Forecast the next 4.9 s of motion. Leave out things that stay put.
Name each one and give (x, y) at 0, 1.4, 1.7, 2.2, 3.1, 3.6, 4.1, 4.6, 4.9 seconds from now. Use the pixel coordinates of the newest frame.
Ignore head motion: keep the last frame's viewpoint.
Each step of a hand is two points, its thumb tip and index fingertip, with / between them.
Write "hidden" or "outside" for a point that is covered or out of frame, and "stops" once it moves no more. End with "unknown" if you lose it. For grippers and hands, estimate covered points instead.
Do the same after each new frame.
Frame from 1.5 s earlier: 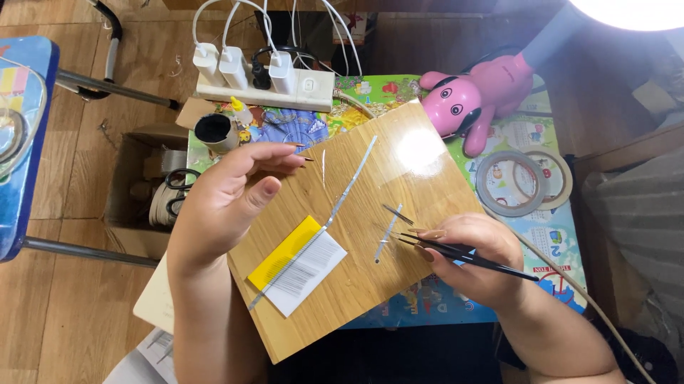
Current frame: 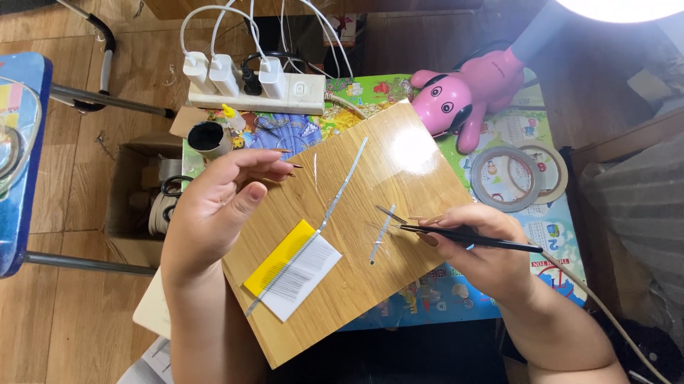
black tweezers: (471, 238) (473, 241) (466, 241) (462, 249) (447, 297) (438, 298) (442, 295) (449, 292) (442, 295)
right hand: (432, 240)/(439, 223) (433, 241)/(440, 227) (426, 240)/(436, 226) (420, 243)/(427, 233) (409, 300)/(409, 295) (401, 301)/(397, 293) (403, 300)/(404, 293) (408, 296)/(409, 287) (401, 300)/(404, 293)

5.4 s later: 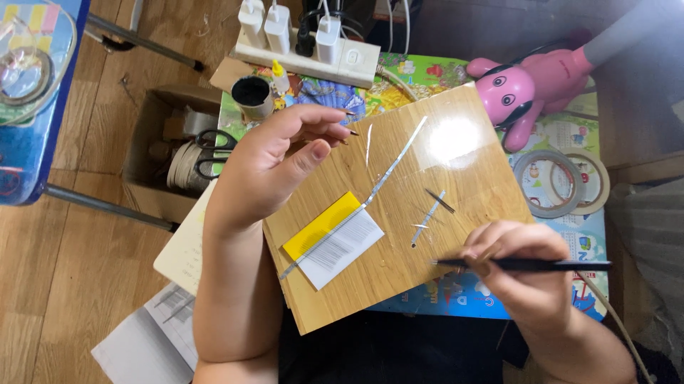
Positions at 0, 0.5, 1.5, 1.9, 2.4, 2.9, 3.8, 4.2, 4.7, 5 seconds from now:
black tweezers: (522, 265) (457, 219) (515, 237) (516, 237) (514, 238) (516, 237) (450, 225) (455, 226) (471, 236) (527, 237)
right hand: (473, 264)/(489, 256) (419, 210)/(413, 207) (465, 224)/(472, 217) (467, 224)/(473, 215) (465, 227)/(475, 215) (477, 230)/(481, 211) (409, 217)/(414, 199) (414, 218)/(421, 206) (428, 226)/(433, 211) (477, 227)/(499, 208)

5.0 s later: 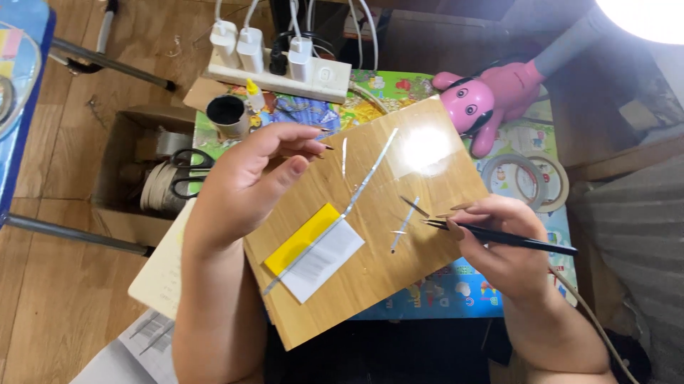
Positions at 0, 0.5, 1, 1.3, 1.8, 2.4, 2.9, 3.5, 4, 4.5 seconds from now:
black tweezers: (499, 237) (487, 243) (489, 243) (488, 246) (487, 245) (488, 241) (478, 246) (481, 242) (482, 242) (502, 245)
right hand: (453, 231)/(472, 211) (442, 235)/(452, 221) (443, 234)/(452, 222) (440, 241)/(448, 229) (442, 241)/(447, 228) (445, 234)/(453, 222) (434, 240)/(444, 231) (441, 236)/(449, 224) (440, 236)/(448, 224) (450, 234)/(462, 224)

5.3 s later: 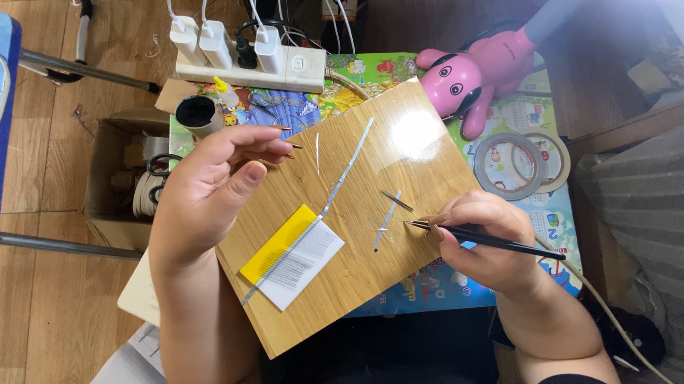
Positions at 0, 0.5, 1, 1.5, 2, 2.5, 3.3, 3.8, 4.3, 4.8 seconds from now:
black tweezers: (487, 239) (488, 239) (487, 239) (477, 239) (488, 239) (453, 272) (451, 275) (453, 272) (469, 256) (468, 263)
right hand: (435, 231)/(445, 221) (436, 231)/(447, 221) (435, 230)/(446, 221) (426, 233)/(439, 218) (435, 237)/(467, 232) (413, 278)/(434, 271) (405, 283)/(428, 271) (414, 274)/(430, 265) (426, 254)/(442, 244) (421, 258)/(436, 253)

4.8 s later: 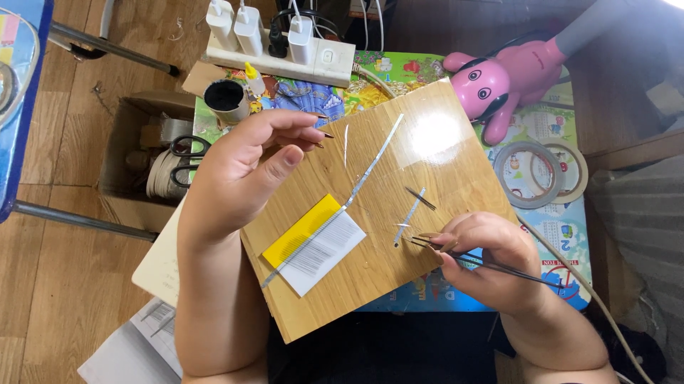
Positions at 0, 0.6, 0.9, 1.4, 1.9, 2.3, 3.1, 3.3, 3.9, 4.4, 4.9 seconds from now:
black tweezers: (487, 263) (508, 259) (506, 260) (506, 257) (507, 257) (502, 258) (491, 259) (491, 259) (489, 257) (467, 279) (465, 278)
right hand: (439, 256)/(455, 251) (452, 254)/(468, 244) (449, 252)/(464, 246) (448, 250)/(464, 244) (447, 249)/(468, 241) (443, 253)/(465, 240) (441, 252)/(456, 242) (439, 252)/(453, 240) (443, 253)/(459, 243) (424, 277)/(436, 271) (419, 276)/(432, 270)

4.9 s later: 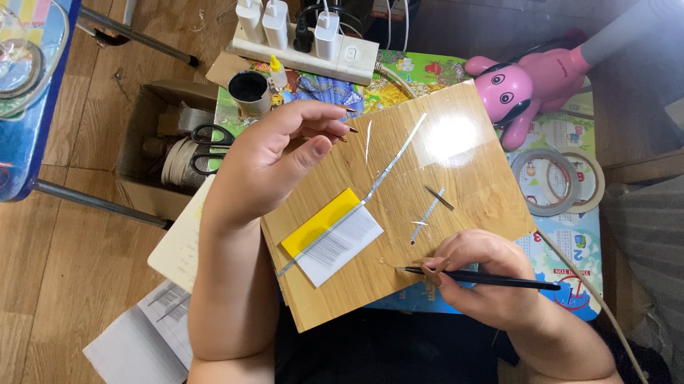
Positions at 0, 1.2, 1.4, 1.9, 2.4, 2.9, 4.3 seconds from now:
black tweezers: (481, 277) (462, 210) (461, 210) (465, 211) (466, 213) (454, 212) (454, 214)
right hand: (433, 273)/(448, 268) (418, 199)/(423, 196) (417, 200)/(421, 196) (419, 203)/(427, 188) (420, 204)/(427, 195) (413, 206)/(416, 196) (412, 207)/(411, 200)

